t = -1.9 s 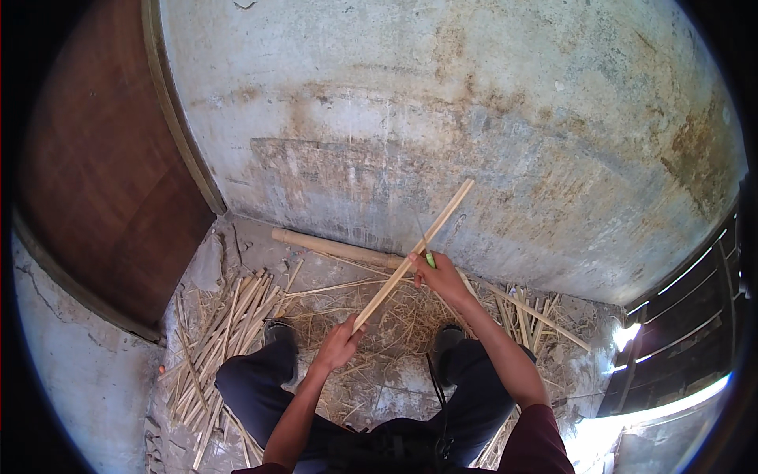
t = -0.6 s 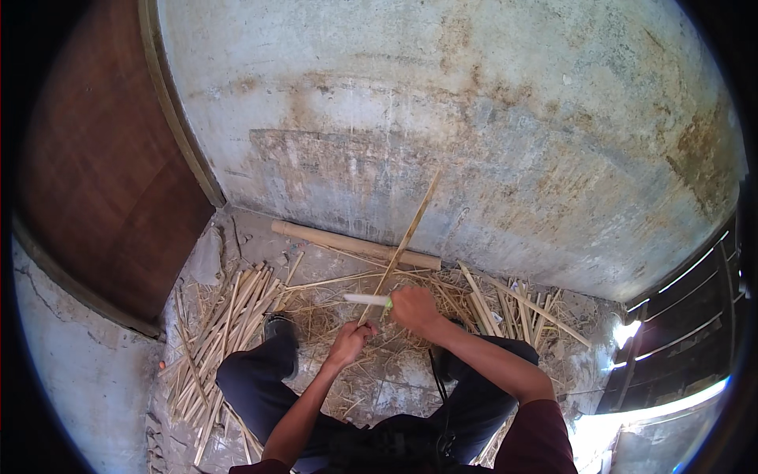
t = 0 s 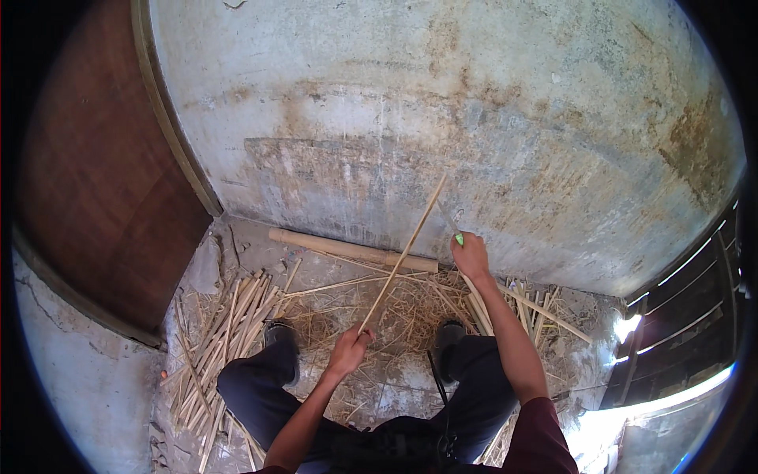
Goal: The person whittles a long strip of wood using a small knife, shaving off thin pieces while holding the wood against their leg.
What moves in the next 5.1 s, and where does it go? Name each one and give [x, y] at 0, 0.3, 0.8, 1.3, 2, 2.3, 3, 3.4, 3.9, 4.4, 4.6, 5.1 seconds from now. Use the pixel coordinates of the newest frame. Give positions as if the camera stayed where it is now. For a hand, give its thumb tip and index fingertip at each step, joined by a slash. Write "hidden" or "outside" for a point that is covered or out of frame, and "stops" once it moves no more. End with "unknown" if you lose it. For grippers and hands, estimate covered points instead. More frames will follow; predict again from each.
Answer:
long flat bamboo strip: [403, 256] [392, 239] [399, 232] [401, 240] [405, 244] [408, 245] [395, 246] [402, 250] [407, 255] [416, 261] [411, 258] [406, 257]
small green-handled knife: [456, 232] [412, 266] [385, 288] [390, 287] [416, 254] [422, 251] [413, 262] [412, 261] [440, 230] [444, 237] [429, 250] [452, 225]
left hand: [364, 335]/[369, 335] [356, 326]/[351, 322] [362, 323]/[353, 322] [369, 326]/[362, 325] [373, 330]/[364, 327] [373, 332]/[364, 329] [361, 334]/[353, 330] [363, 336]/[355, 331] [366, 341]/[357, 338] [370, 343]/[364, 339] stops
right hand: [451, 241]/[452, 242] [418, 271]/[417, 268] [400, 293]/[394, 283] [406, 290]/[403, 279] [431, 258]/[430, 252] [435, 256]/[434, 249] [429, 265]/[425, 258] [426, 268]/[420, 257] [445, 251]/[441, 243] [453, 246]/[447, 232] [438, 257]/[431, 243] [435, 239]/[422, 235]

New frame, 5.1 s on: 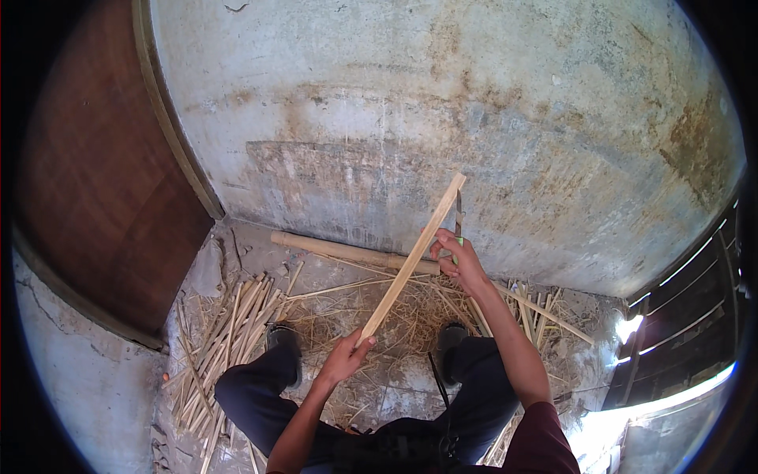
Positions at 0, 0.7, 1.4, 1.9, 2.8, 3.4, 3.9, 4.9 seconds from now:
long flat bamboo strip: [412, 260] [421, 272] [425, 270] [393, 244] [383, 255] [381, 255] [384, 253] [396, 257]
small green-handled knife: [458, 228] [476, 226] [477, 225] [410, 263] [367, 311] [367, 310] [387, 279] [433, 248]
left hand: [373, 339]/[371, 335] [373, 336]/[382, 346] [379, 342]/[383, 338] [364, 326]/[363, 322] [359, 322]/[371, 321] [359, 322]/[369, 323] [360, 322]/[370, 326] [366, 332]/[369, 330]
right hand: [441, 241]/[428, 237] [446, 235]/[438, 234] [455, 235]/[446, 231] [417, 269]/[425, 251] [385, 320]/[379, 313] [384, 317]/[383, 316] [398, 290]/[395, 286] [441, 243]/[439, 238]

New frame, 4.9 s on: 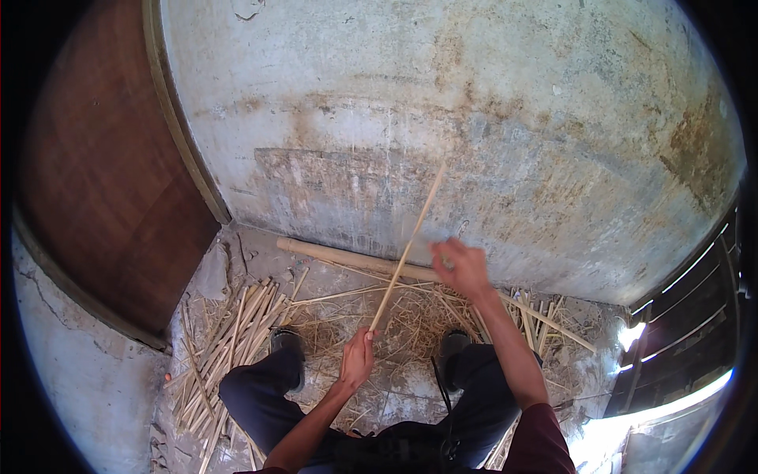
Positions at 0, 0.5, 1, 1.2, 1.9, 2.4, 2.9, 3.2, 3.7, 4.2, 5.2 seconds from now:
long flat bamboo strip: [400, 263] [423, 285] [388, 261] [395, 261] [379, 258] [380, 261] [399, 267] [405, 268] [417, 276] [409, 281] [395, 264]
small green-handled knife: [436, 255] [507, 220] [484, 244] [458, 245] [367, 312] [368, 312] [424, 246] [437, 237] [470, 222] [459, 229] [474, 234]
left hand: [369, 336]/[373, 334] [371, 347]/[373, 346] [353, 330]/[359, 333] [358, 328]/[365, 330] [354, 324]/[361, 323] [355, 325]/[361, 326] [368, 332]/[371, 334] [370, 333]/[375, 334] [376, 342]/[378, 343] [360, 345]/[361, 344] [353, 335]/[357, 336]
right hand: [444, 250]/[442, 245] [507, 218]/[507, 215] [482, 252]/[483, 248] [456, 250]/[455, 242] [381, 321]/[380, 318] [385, 320]/[383, 317] [431, 258]/[428, 253] [443, 246]/[440, 240] [470, 227]/[469, 222] [466, 239]/[463, 232] [474, 238]/[473, 231]

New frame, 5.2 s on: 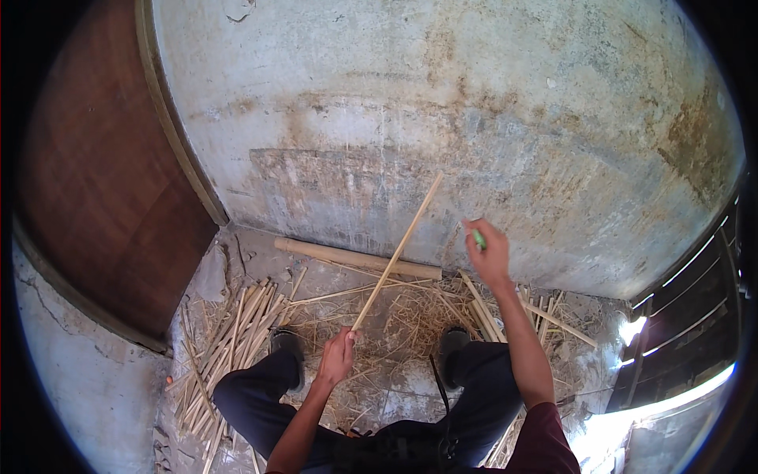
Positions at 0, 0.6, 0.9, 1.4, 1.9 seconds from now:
long flat bamboo strip: [392, 262] [380, 256] [381, 256] [381, 256] [410, 275]
small green-handled knife: [470, 230] [361, 311] [361, 313] [368, 300] [457, 224]
left hand: [351, 334]/[355, 335] [352, 326]/[360, 331] [353, 327]/[358, 330] [354, 328]/[358, 331] [372, 340]/[374, 343]
right hand: [470, 234]/[469, 228] [376, 321]/[372, 315] [375, 323]/[371, 319] [386, 305]/[381, 301] [455, 232]/[455, 227]

